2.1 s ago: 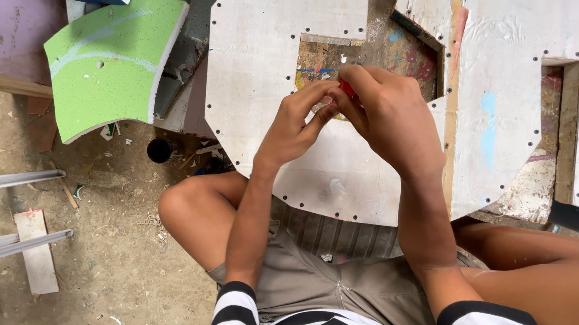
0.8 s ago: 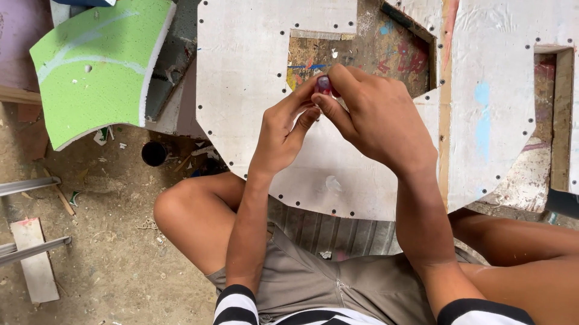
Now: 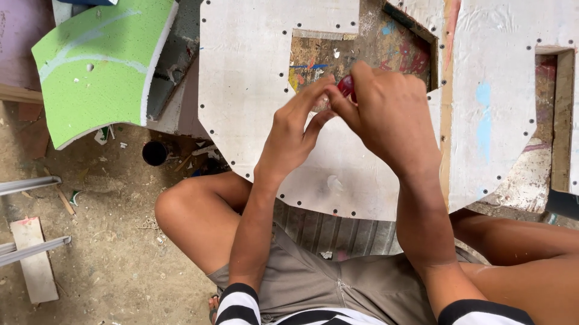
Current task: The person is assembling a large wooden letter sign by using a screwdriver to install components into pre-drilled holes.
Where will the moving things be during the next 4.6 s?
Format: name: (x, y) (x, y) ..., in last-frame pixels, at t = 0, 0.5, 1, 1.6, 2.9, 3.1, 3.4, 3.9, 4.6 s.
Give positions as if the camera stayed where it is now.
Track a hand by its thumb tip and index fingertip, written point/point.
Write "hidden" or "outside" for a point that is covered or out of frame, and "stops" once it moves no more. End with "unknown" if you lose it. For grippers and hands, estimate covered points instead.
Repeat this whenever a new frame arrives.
red-handled screwdriver: (344, 87) (333, 101) (344, 94) (348, 81) (347, 80) (344, 81) (344, 85) (333, 93) (337, 81)
left hand: (333, 113)/(334, 88) (332, 111)/(321, 111) (323, 117)/(325, 121) (326, 115)/(324, 110) (327, 115)/(327, 107) (328, 113)/(328, 108) (327, 116)/(329, 109) (331, 116)/(323, 108) (325, 113)/(330, 105)
right hand: (326, 89)/(361, 96) (306, 101)/(349, 107) (329, 99)/(359, 97) (329, 72)/(355, 81) (329, 74)/(343, 76) (328, 75)/(338, 75) (326, 85)/(343, 70) (337, 89)/(326, 69) (362, 52)/(320, 77)

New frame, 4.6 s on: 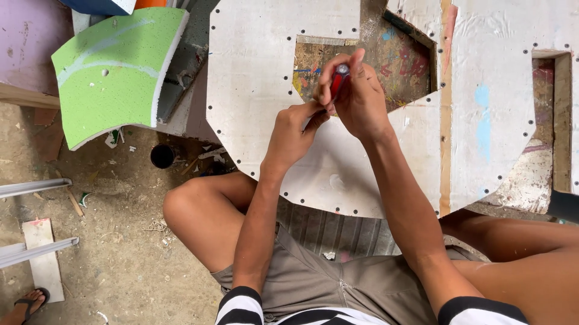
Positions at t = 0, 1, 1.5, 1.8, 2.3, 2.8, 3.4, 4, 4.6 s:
red-handled screwdriver: (337, 83) (341, 73) (338, 80) (339, 82) (344, 81) (348, 79) (342, 74) (346, 79) (349, 79)
right hand: (361, 56)/(321, 79) (350, 60)/(329, 75) (354, 74)/(342, 69) (357, 72)/(329, 80) (365, 71)/(343, 67) (369, 74)/(343, 71) (348, 74)/(340, 66) (363, 68)/(350, 71) (368, 64)/(344, 72)

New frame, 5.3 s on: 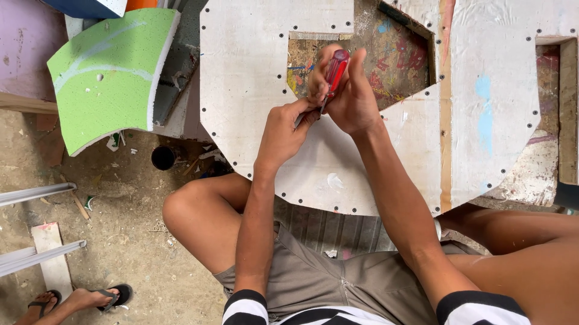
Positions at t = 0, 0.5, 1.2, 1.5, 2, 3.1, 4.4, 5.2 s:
right hand: (357, 54)/(326, 71) (360, 54)/(323, 77) (347, 71)/(325, 67) (355, 52)/(316, 73) (351, 59)/(319, 73) (360, 44)/(331, 60) (355, 51)/(324, 66) (347, 65)/(332, 61)

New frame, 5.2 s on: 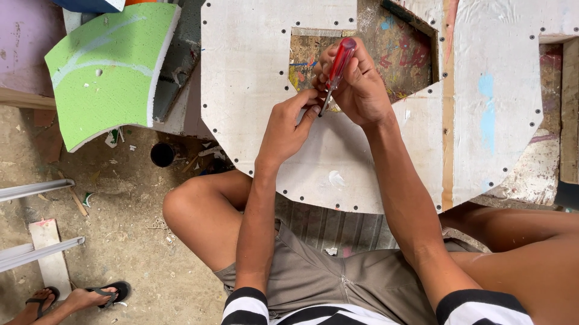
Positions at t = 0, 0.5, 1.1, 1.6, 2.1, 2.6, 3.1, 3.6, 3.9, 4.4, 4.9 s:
red-handled screwdriver: (337, 69) (333, 76) (324, 79) (340, 78) (337, 84) (329, 77) (334, 84) (349, 78) (349, 77) (374, 79) (486, 64)
left hand: (316, 108)/(324, 101) (317, 109)/(322, 113) (316, 109)/(325, 112) (322, 112)/(323, 108) (325, 112)/(319, 111) (324, 113)/(325, 107) (332, 117)/(320, 113) (325, 111)/(332, 100) (328, 112)/(327, 103) (277, 92)/(269, 79) (237, 99)/(211, 112)
right hand: (352, 60)/(336, 56) (334, 82)/(335, 68) (332, 80)/(317, 82) (351, 77)/(334, 66) (357, 74)/(327, 72) (321, 70)/(317, 84) (360, 70)/(335, 60) (338, 89)/(336, 65) (340, 87)/(339, 69) (365, 88)/(361, 72) (473, 65)/(472, 51)

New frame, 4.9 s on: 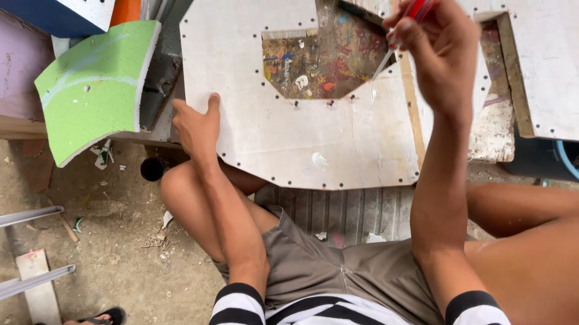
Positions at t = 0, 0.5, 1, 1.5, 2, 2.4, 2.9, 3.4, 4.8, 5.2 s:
red-handled screwdriver: (407, 20) (324, 51) (302, 51) (307, 49) (306, 49) (310, 47) (293, 58) (283, 53) (283, 73) (288, 57)
large white wooden letter sign: (333, 139) (350, 143) (345, 145) (344, 144) (343, 144) (343, 144) (342, 145) (337, 146) (332, 146) (331, 144)
left hand: (213, 95)/(191, 109) (236, 102)/(207, 115) (224, 99)/(204, 127) (220, 87)/(203, 120) stops
right hand: (396, 21)/(395, 12) (314, 57)/(315, 48) (296, 56)/(298, 54) (299, 53)/(300, 49) (299, 54)/(299, 49) (303, 50)/(302, 48) (279, 68)/(293, 64) (271, 59)/(290, 60) (293, 5)/(303, 54) (290, 20)/(273, 44)

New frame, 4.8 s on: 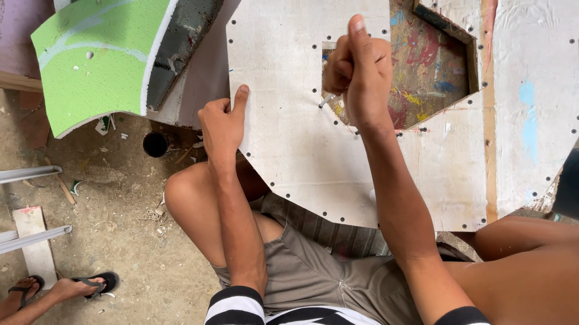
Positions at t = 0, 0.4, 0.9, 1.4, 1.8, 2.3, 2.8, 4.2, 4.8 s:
red-handled screwdriver: (328, 98) (338, 81) (327, 95) (344, 76) (328, 97) (328, 86) (336, 93) (326, 84) (328, 89)
large white wooden letter sign: (360, 172) (359, 169) (361, 170) (362, 170) (362, 171) (374, 173) stops
left hand: (246, 85)/(222, 121) (246, 86)/(223, 121) (246, 85)/(222, 121) (247, 85)/(223, 121) (247, 91)/(228, 124) (301, 110)/(298, 87) (336, 100)/(347, 96) (330, 98)/(336, 91) (332, 97)/(328, 79)
right hand: (359, 23)/(356, 78) (350, 39)/(322, 61) (334, 48)/(328, 67) (368, 27)/(342, 81) (328, 47)/(333, 71) (321, 53)/(320, 41) (328, 65)/(381, 81) (319, 86)/(365, 86) (322, 77)/(364, 77)

